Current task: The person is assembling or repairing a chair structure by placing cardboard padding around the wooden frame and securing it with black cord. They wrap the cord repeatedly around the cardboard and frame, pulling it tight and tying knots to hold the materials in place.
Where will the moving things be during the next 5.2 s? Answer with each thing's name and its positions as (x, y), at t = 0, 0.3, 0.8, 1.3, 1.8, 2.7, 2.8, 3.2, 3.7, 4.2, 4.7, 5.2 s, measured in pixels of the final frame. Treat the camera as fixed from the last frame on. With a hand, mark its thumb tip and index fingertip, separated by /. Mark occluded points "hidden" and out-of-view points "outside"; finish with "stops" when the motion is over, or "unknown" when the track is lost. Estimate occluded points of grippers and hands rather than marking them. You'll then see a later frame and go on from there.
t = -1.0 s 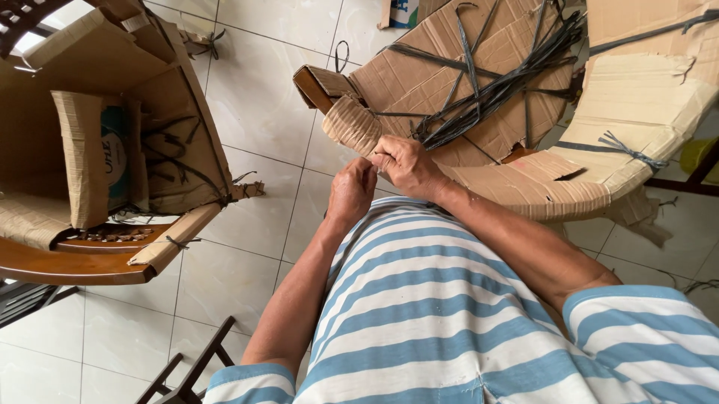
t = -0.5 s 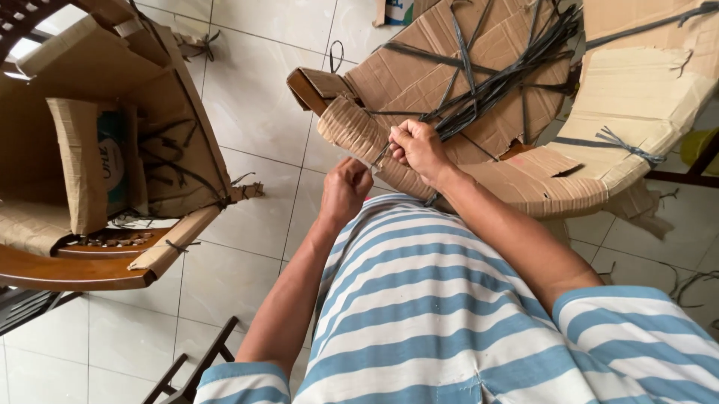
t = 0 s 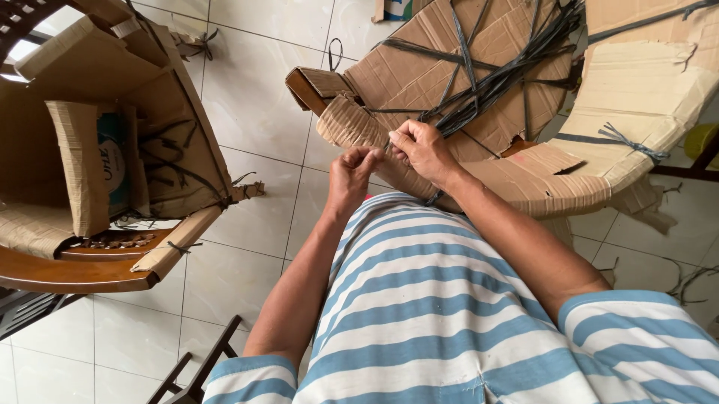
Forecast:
short black cord tie: (384, 150) (379, 154) (377, 152) (374, 149) (376, 150) (375, 150) (375, 150) (374, 150) (378, 149) (377, 151) (382, 153) (409, 151)
left hand: (379, 152)/(381, 153) (384, 157)/(382, 151) (384, 157)/(381, 152) (373, 150)/(367, 142) (380, 160)/(365, 131) (374, 159)/(360, 140) (374, 159)/(359, 140) (373, 159)/(359, 142) (376, 157)/(377, 154) (381, 155)/(376, 157) (376, 164)/(372, 167) (413, 126)/(404, 124)
right hand: (390, 133)/(393, 141) (383, 141)/(388, 144) (379, 140)/(377, 145) (379, 147)/(378, 146) (382, 145)/(382, 141) (381, 150)/(375, 149) (380, 153)/(375, 150) (381, 149)/(380, 149) (382, 147)/(382, 150) (382, 147)/(381, 148) (387, 140)/(386, 139) (418, 159)/(412, 150)

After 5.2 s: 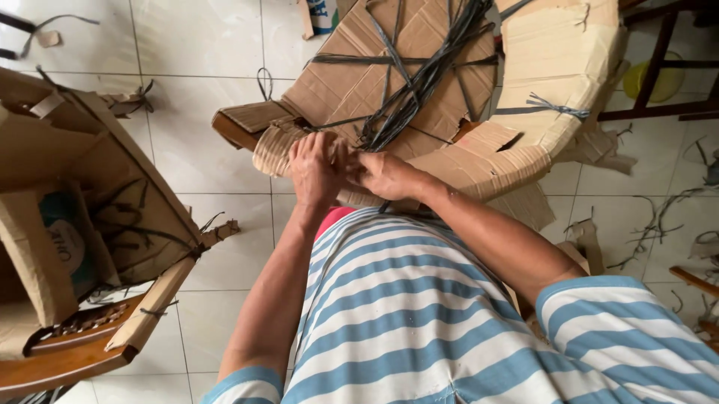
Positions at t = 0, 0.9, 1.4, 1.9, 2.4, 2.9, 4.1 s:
short black cord tie: (349, 166) (332, 167) stops
long black cord strand: hidden (412, 90) (412, 52) (349, 154) (333, 173) (392, 156) (323, 125)
left hand: (343, 144)/(334, 143) (333, 140)/(331, 141) (332, 142)/(330, 142) (341, 137)/(348, 144) (287, 122)/(295, 122) (269, 92)/(273, 98) (224, 92)/(238, 93)
right hand: (352, 176)/(347, 168) (408, 88)/(416, 80) (419, 65)/(422, 54) (363, 168)/(353, 155) (374, 190)/(372, 200) (519, 192)/(508, 201) (415, 132)/(428, 120)

